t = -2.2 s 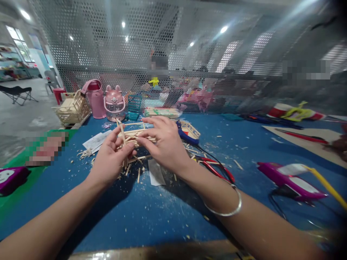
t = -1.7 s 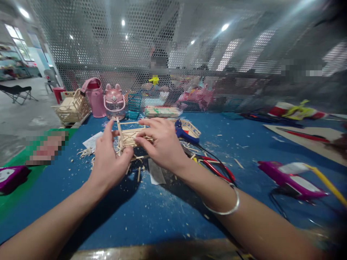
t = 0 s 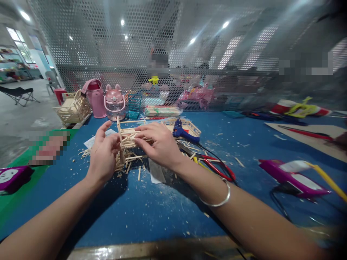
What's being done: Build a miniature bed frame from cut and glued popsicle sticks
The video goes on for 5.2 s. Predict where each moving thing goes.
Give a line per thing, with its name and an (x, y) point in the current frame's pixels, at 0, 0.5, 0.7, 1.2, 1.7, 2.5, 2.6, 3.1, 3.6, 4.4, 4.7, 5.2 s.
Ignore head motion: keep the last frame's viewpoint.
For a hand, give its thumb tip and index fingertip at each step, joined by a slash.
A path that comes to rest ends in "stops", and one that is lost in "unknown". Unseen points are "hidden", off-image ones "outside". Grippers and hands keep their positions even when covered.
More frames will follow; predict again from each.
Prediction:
miniature wooden stick bed frame: (131, 137) (135, 135) (143, 135) stops
scissors with yellow and red handles: (208, 162) (208, 162) (208, 162) (208, 162) (208, 162) (197, 156) (198, 156) (177, 158) (169, 172) (168, 174) (168, 174) (169, 178)
small thin wooden stick: hidden hidden (142, 133) (163, 147) (149, 167) (153, 161) (153, 160) (147, 158) hidden hidden hidden hidden
left hand: (120, 137)/(113, 121) (137, 147)/(119, 117) (137, 145)/(118, 115) (124, 146)/(117, 126) (150, 169)/(151, 174) (156, 169)/(151, 171) (155, 165)/(150, 171) (148, 155)/(147, 163) (146, 160)/(146, 171) (145, 163)/(150, 167) (141, 166)/(150, 167) (140, 168)/(150, 166)
right hand: (135, 138)/(133, 140) (139, 135)/(136, 137) (152, 134)/(149, 137) (169, 146)/(166, 148) (153, 168)/(151, 166) (203, 162)/(200, 146) (202, 159)/(198, 145) (156, 168)/(159, 147) (151, 198)/(149, 160) (150, 202)/(147, 160) (149, 204)/(146, 162) (151, 205)/(148, 165)

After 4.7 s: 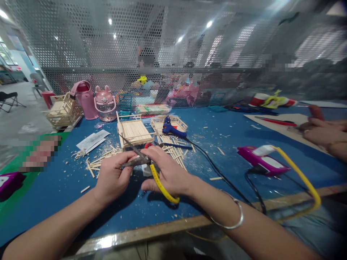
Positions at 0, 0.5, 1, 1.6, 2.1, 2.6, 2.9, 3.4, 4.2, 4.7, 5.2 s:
scissors with yellow and red handles: (151, 163) (151, 166) (152, 167) (160, 151) (161, 147) (157, 148) (150, 156) (150, 156) (150, 162) (151, 160) (153, 159)
left hand: (131, 161)/(140, 161) (130, 163)/(140, 160) (132, 159)/(140, 158) (139, 157)/(142, 158) (145, 161)/(147, 159) (135, 149)/(140, 156) (134, 151)/(138, 159) (137, 154)/(143, 157) (134, 157)/(143, 157) stops
right hand: (139, 192)/(136, 156) (140, 192)/(137, 160) (139, 188)/(139, 161) (142, 160)/(145, 151) (145, 157)/(146, 146) (145, 166)/(144, 144) (139, 186)/(139, 152) (139, 183)/(139, 152) (140, 192)/(138, 156) (141, 197)/(138, 156) (138, 194)/(139, 153)

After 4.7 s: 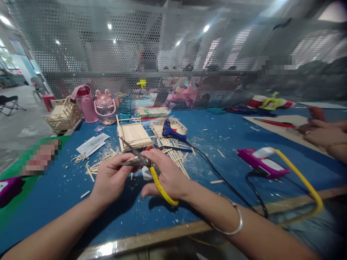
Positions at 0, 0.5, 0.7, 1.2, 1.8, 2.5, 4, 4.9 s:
scissors with yellow and red handles: (151, 165) (150, 165) (150, 165) (158, 156) (157, 158) (151, 165) (153, 167) (153, 168)
left hand: (137, 161)/(143, 161) (136, 162)/(140, 159) (135, 163)/(139, 160) (142, 165)/(144, 167) (144, 170)/(150, 167) (132, 160)/(139, 160) (133, 164)/(140, 169) (130, 166)/(140, 170)
right hand: (141, 203)/(138, 160) (138, 200)/(138, 157) (139, 200)/(139, 157) (144, 165)/(145, 157) (146, 166)/(144, 156) (137, 190)/(140, 157) (140, 192)/(143, 162) (141, 203)/(141, 162)

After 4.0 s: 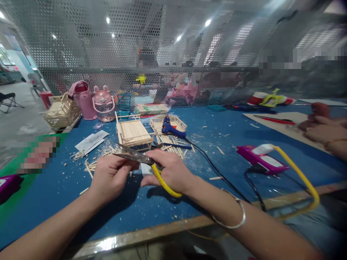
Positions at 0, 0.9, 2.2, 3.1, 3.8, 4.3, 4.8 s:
right hand: (140, 189)/(142, 159) (141, 200)/(141, 159) (142, 195)/(141, 157) (143, 202)/(140, 162) (139, 201)/(140, 163) (144, 208)/(138, 164) (141, 203)/(141, 163)

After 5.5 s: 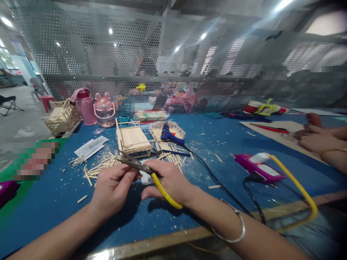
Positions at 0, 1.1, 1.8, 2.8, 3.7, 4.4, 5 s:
scissors with yellow and red handles: (152, 173) (192, 163) stops
small thin wooden stick: hidden (141, 175) (146, 163) (138, 165) hidden hidden hidden
left hand: (135, 168)/(140, 175) (140, 174)/(136, 188) (147, 184)/(148, 184) (137, 170)/(138, 170) (140, 180)/(140, 153) (139, 181)/(138, 154) (140, 180)/(140, 155)
right hand: (140, 204)/(140, 173) (141, 176)/(144, 179) (149, 162)/(146, 166) (142, 167)/(133, 163) (143, 174)/(143, 174) (143, 175)/(141, 176) (144, 176)/(144, 178)

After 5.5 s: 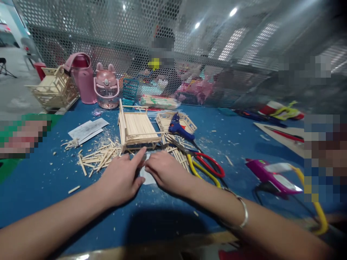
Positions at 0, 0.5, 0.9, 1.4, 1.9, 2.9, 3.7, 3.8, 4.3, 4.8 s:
miniature wooden stick bed frame: (139, 129) (139, 129) (139, 129) (139, 129) (150, 125) (147, 129) (144, 131) (143, 132) (143, 131) (144, 134)
small thin wooden stick: hidden hidden hidden (151, 150) (154, 136) (143, 145) (137, 144) (137, 145) (137, 144) (142, 142)
left hand: (142, 175)/(145, 148) (142, 176)/(144, 148) (143, 176)/(143, 146) (125, 143)/(116, 129) (141, 138)/(137, 142) (145, 148)/(141, 140) (145, 148)/(145, 141) (144, 147)/(144, 142) (144, 148)/(145, 143) (142, 144)/(140, 131)
right hand: (147, 169)/(147, 173) (143, 165)/(144, 165) (147, 172)/(148, 172) (156, 151)/(156, 155) (171, 135)/(170, 136) (154, 146)/(148, 144) (146, 145)/(142, 144) (146, 146)/(142, 144) (146, 146)/(140, 144) (150, 140)/(146, 139)

